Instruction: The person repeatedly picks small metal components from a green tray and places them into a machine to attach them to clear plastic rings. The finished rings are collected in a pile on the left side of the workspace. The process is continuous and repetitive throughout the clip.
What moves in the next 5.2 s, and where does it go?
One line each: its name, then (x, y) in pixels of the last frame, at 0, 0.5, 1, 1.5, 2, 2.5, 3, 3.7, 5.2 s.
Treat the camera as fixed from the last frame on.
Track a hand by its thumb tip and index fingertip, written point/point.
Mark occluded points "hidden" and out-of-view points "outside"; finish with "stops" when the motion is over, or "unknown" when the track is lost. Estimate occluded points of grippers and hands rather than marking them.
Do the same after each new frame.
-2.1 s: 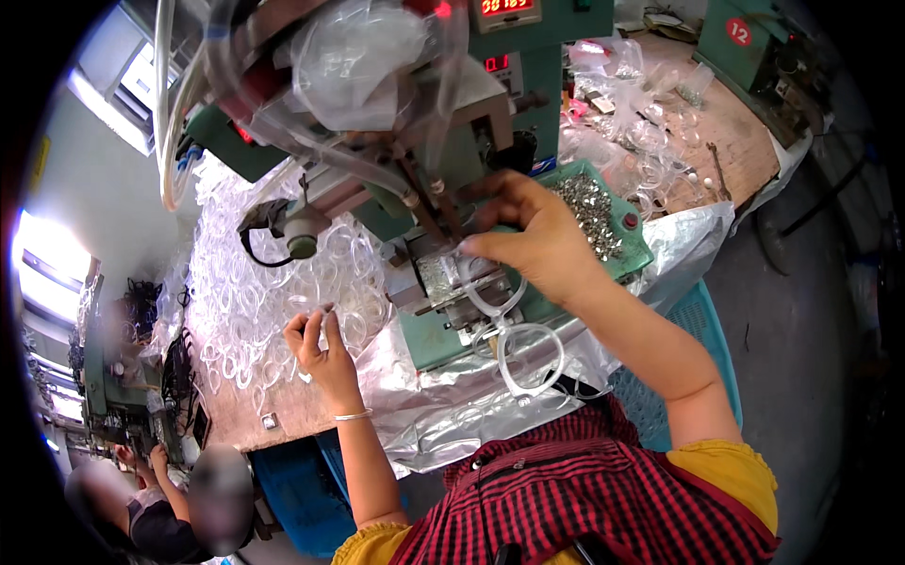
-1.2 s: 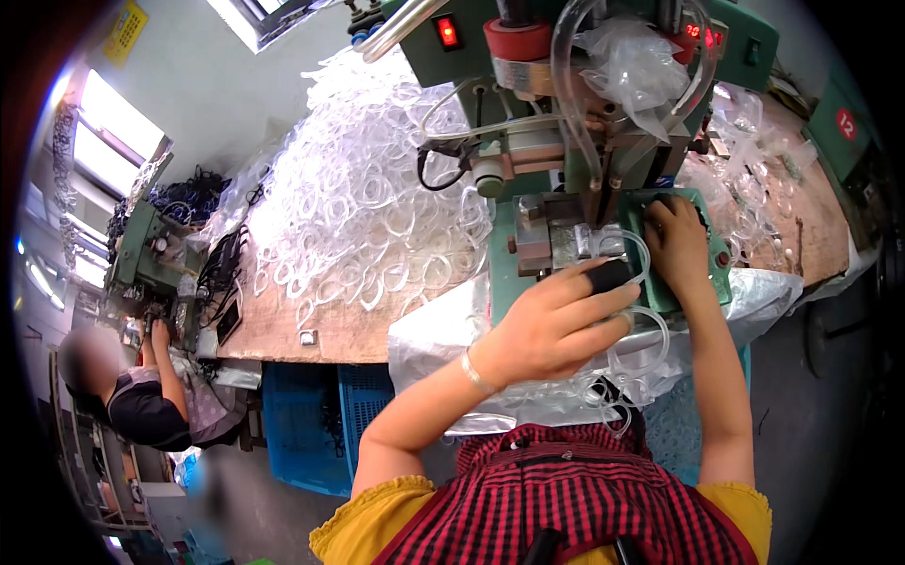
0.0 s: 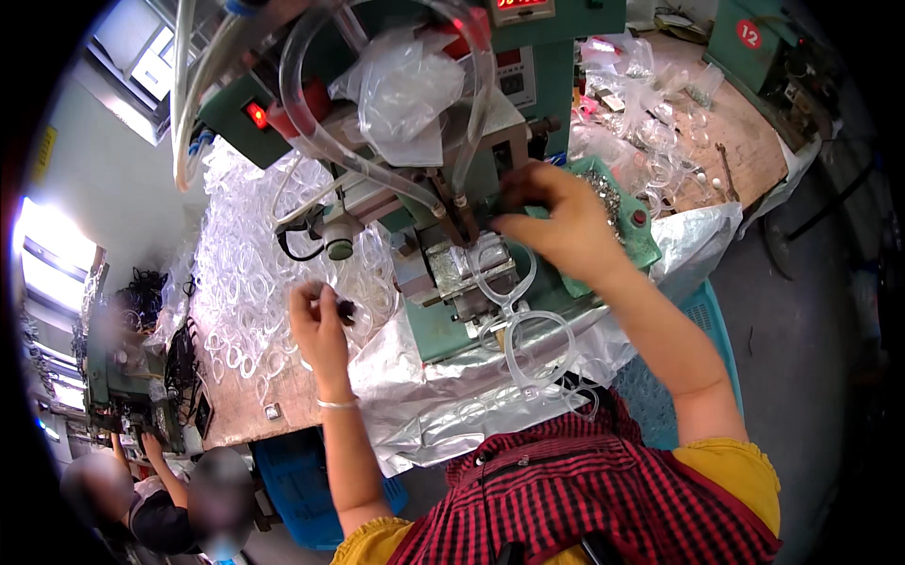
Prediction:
clear plastic eyeglass frame: (322, 292) (321, 254) (520, 303) (509, 313) (509, 313) (509, 313) (509, 313) hidden hidden
clear plastic eyeglass frame: hidden hidden hidden hidden hidden (316, 276) (291, 296) (514, 303) (506, 309)
left hand: (329, 291)/(328, 291) (301, 278)/(269, 264) (513, 326)/(510, 334) (304, 361)/(294, 359) (281, 293)/(281, 277) (302, 261)/(320, 258) (281, 303)/(257, 292) (515, 321)/(508, 327) (338, 315)/(336, 312)
right hand: (506, 234)/(504, 196) (472, 246)/(472, 190) (589, 233)/(592, 218) (587, 208)/(591, 202) (613, 231)/(614, 220) (498, 232)/(493, 206) (471, 242)/(472, 190) (538, 200)/(537, 191) (487, 237)/(487, 190)

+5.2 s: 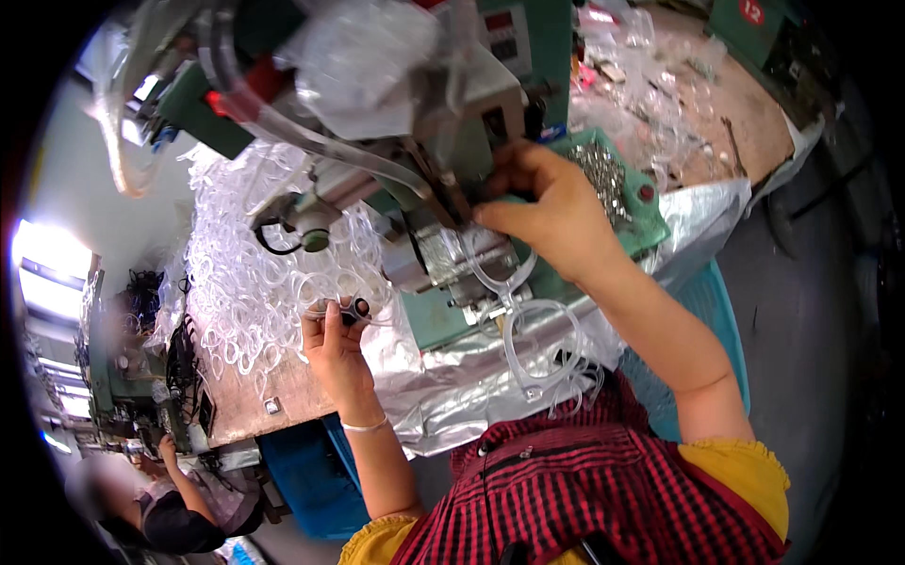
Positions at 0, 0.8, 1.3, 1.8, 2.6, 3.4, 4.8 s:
clear plastic eyeglass frame: (339, 311) (519, 293) (510, 299) (510, 299) (510, 299) hidden hidden
clear plastic eyeglass frame: hidden hidden hidden hidden (325, 330) (522, 288) (510, 298)
left hand: (330, 307)/(327, 303) (511, 316)/(508, 329) (438, 360)/(439, 366) (327, 302)/(329, 291) (335, 344)/(329, 327) (522, 308)/(515, 321) (341, 317)/(349, 323)
right hand: (483, 219)/(481, 167) (592, 201)/(595, 185) (589, 176)/(585, 163) (575, 190)/(573, 178) (485, 222)/(485, 169) (594, 206)/(595, 190) (532, 218)/(525, 191)

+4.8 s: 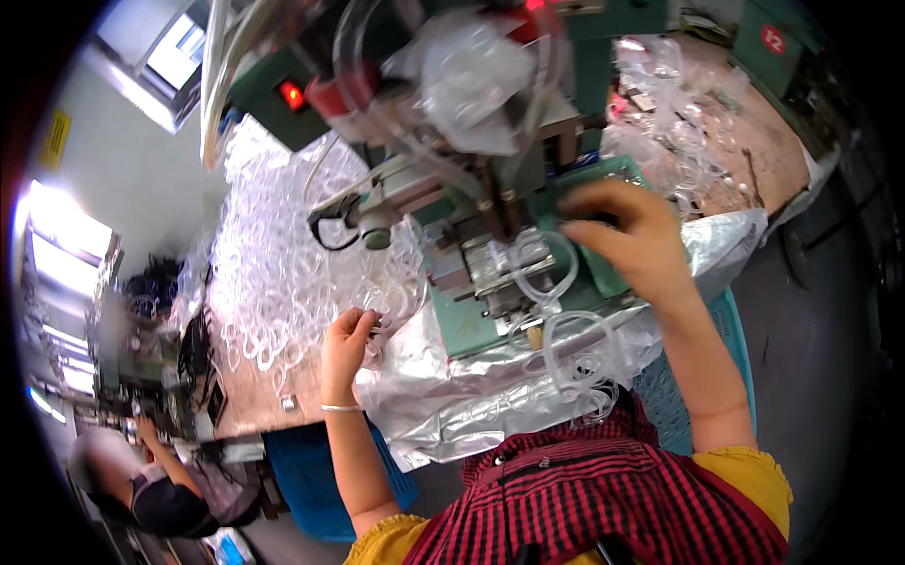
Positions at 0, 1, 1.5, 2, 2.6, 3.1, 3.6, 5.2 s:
clear plastic eyeglass frame: (371, 319) (561, 294) (548, 304) (548, 304) (548, 304) (548, 304) hidden hidden
clear plastic eyeglass frame: hidden hidden hidden hidden (343, 289) (340, 261) (556, 302) (543, 305)
left hand: (371, 315)/(379, 321) (555, 317)/(554, 329) (530, 365)/(527, 355) (357, 266)/(350, 265) (349, 285)/(346, 285) (333, 286)/(300, 270) (549, 325)/(548, 336) (357, 283)/(357, 286)
right hand: (573, 233)/(569, 208) (619, 222)/(623, 200) (624, 205)/(619, 191) (597, 223)/(593, 209) (555, 226)/(550, 180) (515, 236)/(514, 176) (621, 226)/(624, 209) (543, 227)/(540, 187)

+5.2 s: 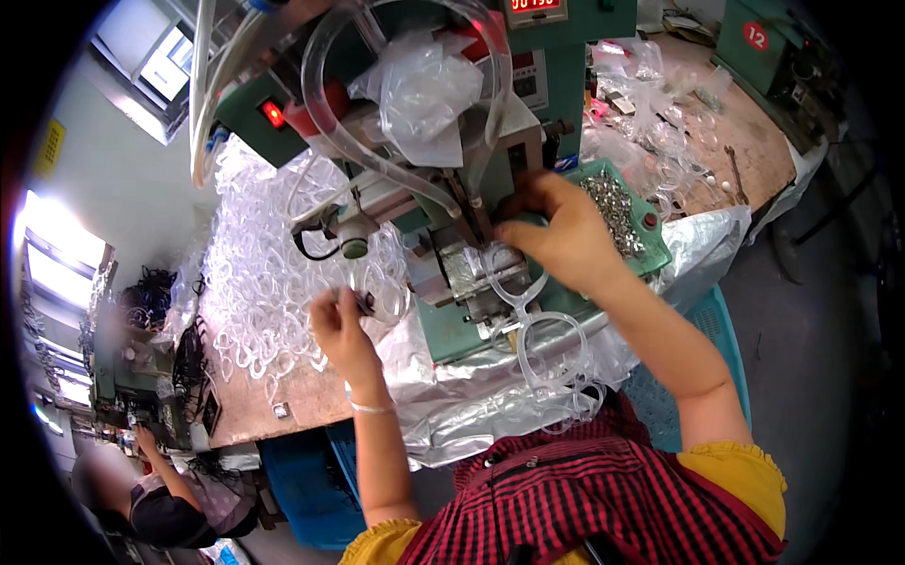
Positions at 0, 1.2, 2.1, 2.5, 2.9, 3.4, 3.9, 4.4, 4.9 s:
clear plastic eyeglass frame: (353, 299) (540, 301) (531, 303) (531, 303) (531, 303) hidden hidden hidden hidden
clear plastic eyeglass frame: hidden hidden hidden hidden (319, 312) (528, 305) (541, 304) (526, 310) (526, 310)
left hand: (342, 294)/(342, 297) (534, 334)/(535, 327) (296, 277)/(297, 276) (346, 276)/(340, 279) (300, 334)/(282, 319) (507, 326)/(503, 336) (535, 358)/(533, 349) (295, 284)/(295, 273) (277, 308)/(279, 312)
right hand: (517, 233)/(514, 194) (614, 222)/(615, 213) (590, 202)/(583, 188) (613, 210)/(610, 187) (502, 239)/(506, 180) (587, 221)/(588, 178) (612, 238)/(617, 223) (598, 218)/(590, 208) (620, 240)/(620, 227)

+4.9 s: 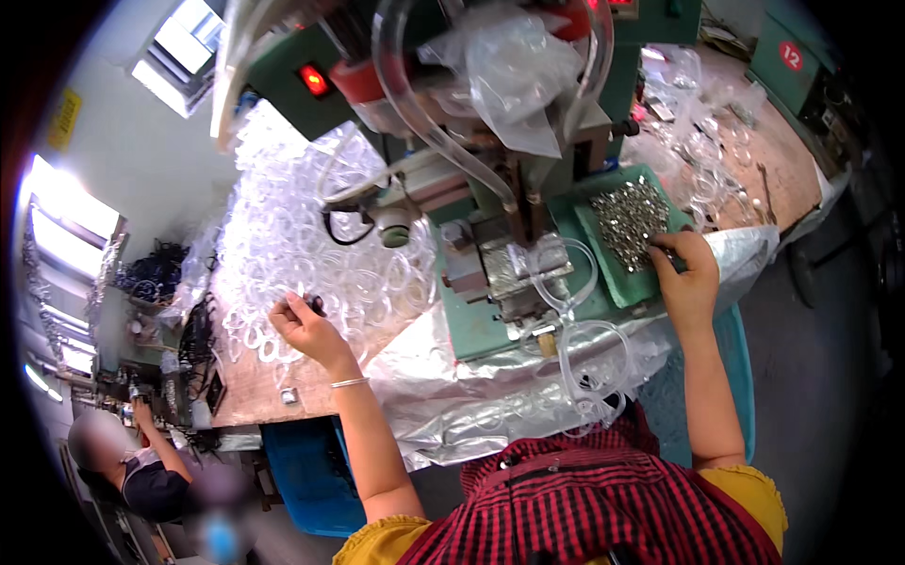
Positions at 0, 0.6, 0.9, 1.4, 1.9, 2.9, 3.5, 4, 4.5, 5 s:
clear plastic eyeglass frame: (294, 301) (358, 292) (482, 319) (580, 308) (569, 315) (569, 315) hidden hidden hidden hidden
clear plastic eyeglass frame: hidden hidden hidden hidden hidden (392, 313) (516, 320) (572, 317) (567, 323) (567, 323)
left hand: (292, 290)/(294, 294) (332, 294)/(326, 286) (482, 326)/(469, 330) (568, 335)/(568, 334) (335, 343)/(328, 328) (377, 307)/(380, 302) (499, 327)/(485, 330) (562, 348)/(561, 344) (298, 339)/(300, 325) (335, 301)/(335, 301)
right hand: (657, 249)/(659, 235) (546, 237)/(553, 173) (577, 258)/(575, 187) (611, 233)/(613, 218) (640, 205)/(640, 193) (552, 240)/(560, 189) (596, 243)/(600, 208) (625, 222)/(622, 208) (628, 217)/(626, 203) (677, 278)/(678, 266)

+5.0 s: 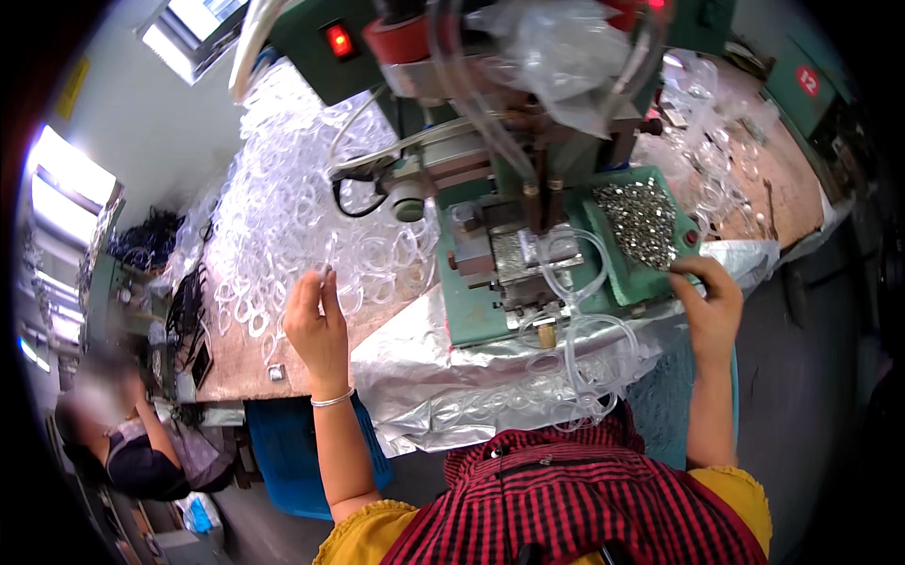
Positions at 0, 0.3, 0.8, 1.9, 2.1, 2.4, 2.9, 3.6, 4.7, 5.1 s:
clear plastic eyeglass frame: (325, 274) (374, 273) (366, 204) (572, 306) (572, 306) (572, 306) (572, 306) hidden hidden hidden
clear plastic eyeglass frame: hidden hidden hidden hidden hidden hidden (382, 291) (524, 344) (573, 306) (573, 306)
left hand: (330, 279)/(329, 280) (366, 271)/(360, 269) (330, 239)/(299, 225) (300, 286)/(294, 265) (369, 258)/(356, 238) (355, 260)/(344, 263) (362, 275)/(377, 267) (496, 320)/(526, 310) (315, 327)/(301, 315) (294, 316)/(288, 307)
right hand: (676, 279)/(677, 267) (551, 223)/(560, 181) (538, 236)/(544, 170) (646, 221)/(650, 216) (637, 223)/(640, 216) (685, 279)/(687, 267) (569, 219)/(572, 174) (570, 253)/(578, 183) (632, 198)/(631, 187) (679, 272)/(680, 261)

